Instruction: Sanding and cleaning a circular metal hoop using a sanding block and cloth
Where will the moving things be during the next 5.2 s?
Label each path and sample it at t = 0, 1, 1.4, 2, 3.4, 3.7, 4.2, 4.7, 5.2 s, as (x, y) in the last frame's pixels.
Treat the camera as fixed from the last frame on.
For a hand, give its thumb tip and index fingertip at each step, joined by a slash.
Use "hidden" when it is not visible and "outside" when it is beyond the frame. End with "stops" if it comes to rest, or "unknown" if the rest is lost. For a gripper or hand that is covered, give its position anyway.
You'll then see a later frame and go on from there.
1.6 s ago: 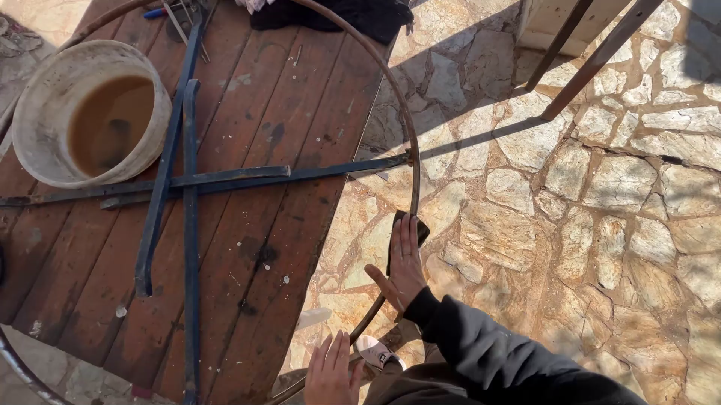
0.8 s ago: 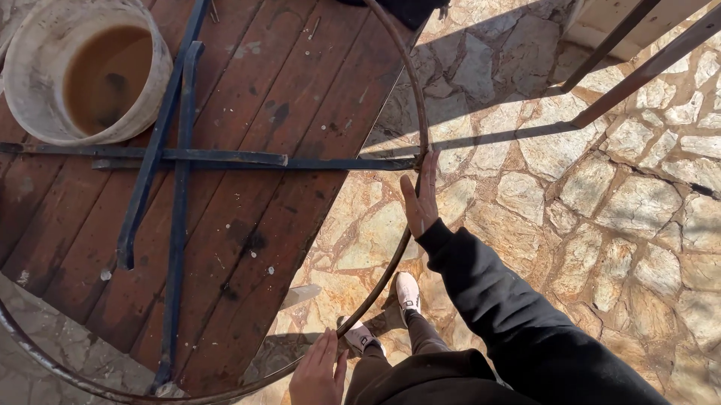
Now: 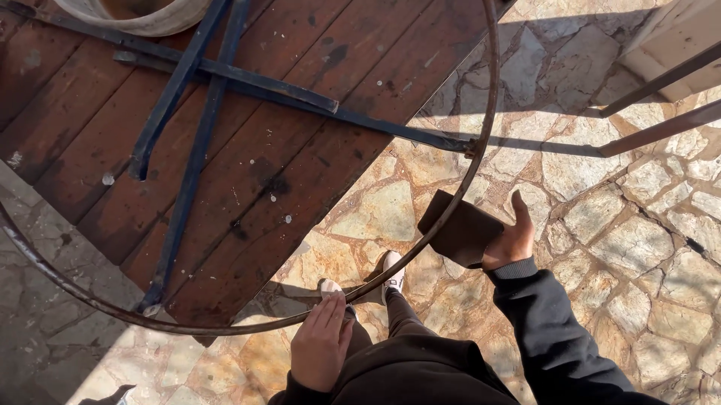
dark sanding pad: (460, 230) (451, 240) (425, 262) (420, 267) (458, 176) (457, 173) (451, 200) (386, 261) (411, 240)
left hand: (353, 320)/(343, 296) (360, 317)/(348, 295) (361, 318)/(351, 296) (361, 317)/(351, 297) (354, 319)/(342, 300) (354, 322)/(342, 304) (342, 318)/(341, 300) (301, 324)/(299, 312) (276, 326)/(275, 316)
right hand: (516, 192)/(457, 205) (503, 203)/(445, 210) (469, 223)/(409, 237) (462, 228)/(401, 241) (452, 172)/(486, 151) (438, 174)/(481, 148) (413, 212)/(457, 179) (367, 271)/(408, 244) (389, 236)/(438, 221)

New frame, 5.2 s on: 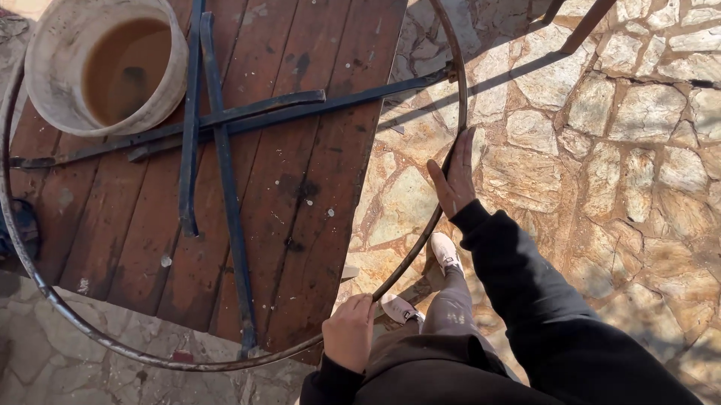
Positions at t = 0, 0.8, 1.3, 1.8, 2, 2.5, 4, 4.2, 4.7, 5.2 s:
dark sanding pad: (452, 158) (454, 155) (461, 195) (465, 171) (471, 175) (474, 178) (459, 152) (441, 209) (443, 201) (455, 156)
left hand: (376, 305)/(370, 297) (375, 305)/(366, 299) (377, 310)/(366, 300) (380, 312)/(361, 302) (381, 310)/(363, 301) (382, 321)/(366, 314) (382, 317)/(371, 304) (362, 342)/(349, 327) (337, 366)/(322, 339) (318, 363)/(308, 341)
right hand: (432, 162)/(466, 130) (439, 158)/(473, 130) (498, 155)/(446, 175) (495, 119)/(449, 152) (499, 121)/(452, 156) (488, 123)/(457, 167) (427, 176)/(451, 135) (405, 239)/(433, 195) (414, 216)/(449, 181) (452, 146)/(474, 132)

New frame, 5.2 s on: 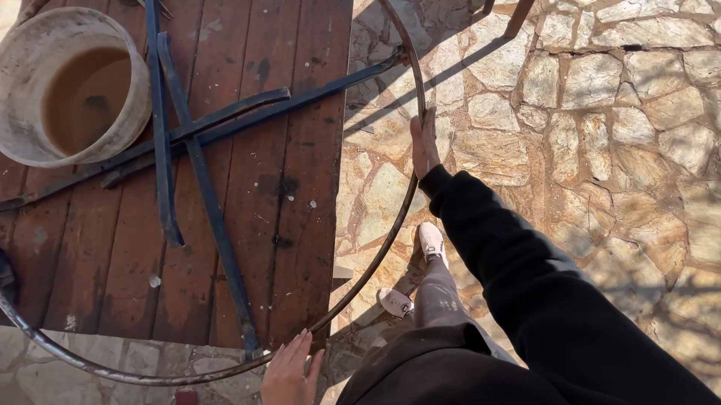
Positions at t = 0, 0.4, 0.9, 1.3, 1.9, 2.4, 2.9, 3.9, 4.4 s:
dark sanding pad: (420, 129) (418, 117) (424, 177) (418, 197) (409, 230) (420, 218) (451, 240) (414, 88) (417, 146)
left hand: (323, 353)/(310, 334) (324, 351)/(312, 335) (334, 344)/(322, 329) (340, 338)/(328, 320) (332, 336)/(321, 319) (333, 359)/(314, 336) (337, 358)/(314, 338) (376, 337)/(349, 331) (405, 293)/(374, 285)
right hand: (416, 118)/(434, 105) (413, 114)/(429, 99) (457, 140)/(422, 152) (444, 161)/(411, 173) (434, 193)/(404, 210) (451, 185)/(412, 194) (483, 208)/(445, 215) (394, 135)/(385, 94) (405, 197)/(392, 144)

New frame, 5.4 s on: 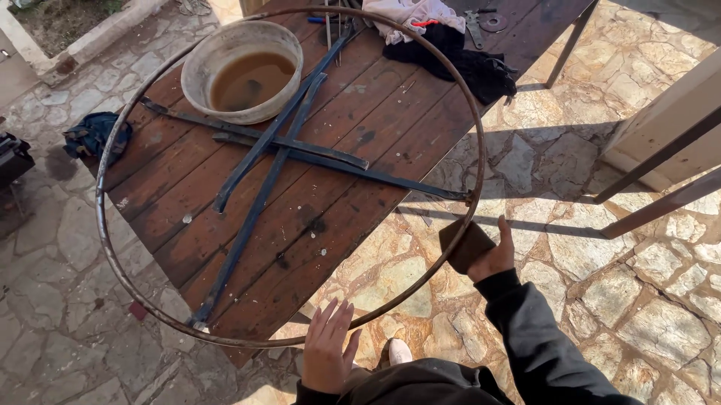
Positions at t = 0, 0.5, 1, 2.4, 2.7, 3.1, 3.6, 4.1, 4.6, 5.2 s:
dark sanding pad: (466, 245) (477, 237) (482, 244) (460, 248) (463, 247) (466, 233) (446, 253) (396, 296) (367, 306) (292, 333)
left hand: (359, 331)/(354, 306) (363, 330)/(360, 310) (382, 328)/(381, 307) (385, 330)/(378, 302) (384, 330)/(374, 298) (389, 341)/(377, 298) (379, 337)/(363, 296) (348, 327)/(320, 298) outside/(179, 401) outside
right hand: (501, 216)/(467, 223) (511, 212)/(474, 214) (515, 213)/(476, 223) (491, 224)/(456, 226) (494, 224)/(457, 226) (447, 222)/(484, 216) (407, 269)/(443, 235) (376, 346)/(381, 280) (344, 355)/(349, 293) (256, 356)/(291, 308)

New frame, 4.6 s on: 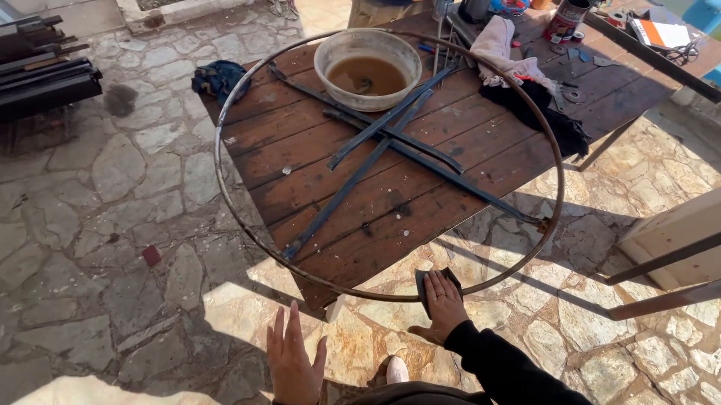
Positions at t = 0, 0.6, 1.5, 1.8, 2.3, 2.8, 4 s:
dark sanding pad: (438, 289) (377, 288) (454, 294) (513, 272) (508, 272) (549, 256) (515, 274)
left hand: (324, 336)/(295, 306) outside/(144, 401) (283, 381)/(273, 346) (335, 352)/(325, 315) (347, 337)/(332, 301) (366, 327)/(354, 291) (370, 328)/(365, 294)
right hand: (404, 329)/(425, 273) (339, 300)/(376, 269) (421, 316)/(447, 278) (505, 307)/(503, 257) (481, 316)/(498, 259) (596, 251)/(560, 238) (560, 271)/(514, 257)

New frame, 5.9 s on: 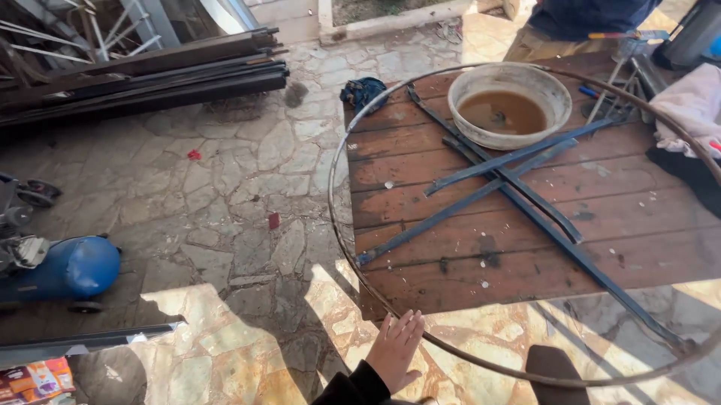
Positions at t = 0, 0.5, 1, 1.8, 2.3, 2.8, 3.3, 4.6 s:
dark sanding pad: hidden (553, 404) (506, 392) (471, 364) (382, 337) (404, 351) (416, 323) (486, 55)
left hand: (423, 375)/(423, 322) (415, 378)/(412, 323) (366, 350)/(361, 299) (313, 334)/(320, 291) (302, 337)/(313, 299) (316, 336)/(324, 299) (323, 350)/(322, 312) unknown

